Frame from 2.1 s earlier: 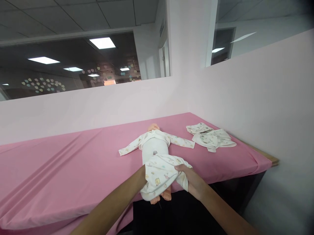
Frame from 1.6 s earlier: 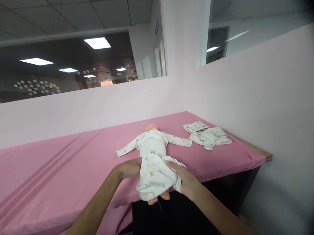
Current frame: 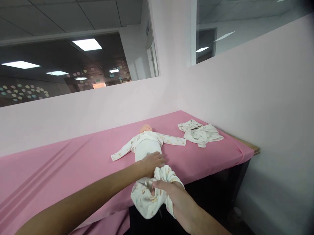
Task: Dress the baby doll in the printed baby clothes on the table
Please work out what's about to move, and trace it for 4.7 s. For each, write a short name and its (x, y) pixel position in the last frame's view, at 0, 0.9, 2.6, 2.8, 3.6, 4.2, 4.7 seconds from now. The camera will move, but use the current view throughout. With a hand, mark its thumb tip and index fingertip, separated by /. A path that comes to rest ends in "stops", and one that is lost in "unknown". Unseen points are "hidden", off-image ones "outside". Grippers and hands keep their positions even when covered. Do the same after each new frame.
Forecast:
printed baby pants: (154, 192) (165, 194) (171, 184) (171, 185) (167, 181) (167, 182) (170, 181)
left hand: (155, 174)/(160, 170) (167, 175)/(177, 167) (167, 167)/(174, 167) (167, 166)/(177, 165) (179, 196)/(178, 174) (175, 191)/(179, 179) (170, 179)/(176, 173)
right hand: (153, 183)/(154, 182) (174, 180)/(176, 180) (177, 181)/(179, 176) unknown

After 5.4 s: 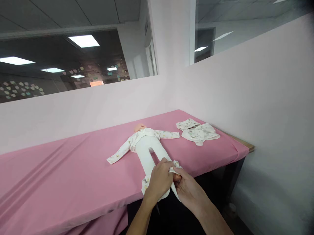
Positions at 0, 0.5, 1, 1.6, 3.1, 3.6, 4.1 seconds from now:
printed baby pants: (166, 180) (163, 176) (161, 176) (162, 173) (156, 175) (155, 171) (155, 171)
left hand: (169, 173)/(175, 176) (168, 173)/(172, 173) (166, 173)/(170, 165) (166, 174)/(168, 161) (144, 158)/(140, 166) (138, 152)/(132, 160) (138, 150)/(134, 158)
right hand: (172, 167)/(176, 171) (169, 160)/(166, 163) (173, 178)/(164, 173) (174, 171)/(169, 170) (162, 152)/(163, 154) (161, 150)/(162, 152) unknown

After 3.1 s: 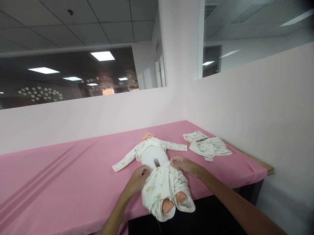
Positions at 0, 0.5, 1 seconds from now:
left hand: (153, 168)/(148, 176) (146, 161)/(140, 169) (146, 159)/(141, 167)

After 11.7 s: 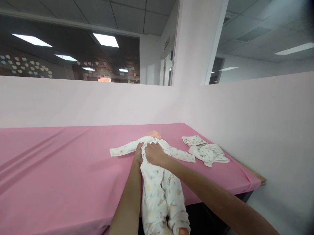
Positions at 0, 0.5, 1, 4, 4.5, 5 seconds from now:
printed baby pants: (161, 191) (162, 188) (161, 181) (159, 179) (160, 180) (165, 191)
right hand: (148, 154)/(147, 155) (143, 160)/(146, 159) (145, 145)/(145, 147) (168, 153)/(167, 155) (168, 154)/(168, 155) (174, 156)/(175, 158)

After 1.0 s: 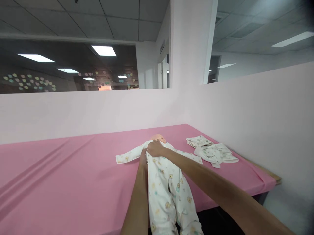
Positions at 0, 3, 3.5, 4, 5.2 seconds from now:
printed baby pants: (168, 188) (166, 185) (167, 187) (173, 198) (173, 198)
printed long-sleeve baby shirt: (162, 146) (162, 146) (162, 146) (164, 148) (168, 156)
right hand: (148, 151)/(150, 152) (173, 157)/(172, 159) (174, 158)/(174, 159) (179, 159)/(181, 161) (183, 170)/(187, 177)

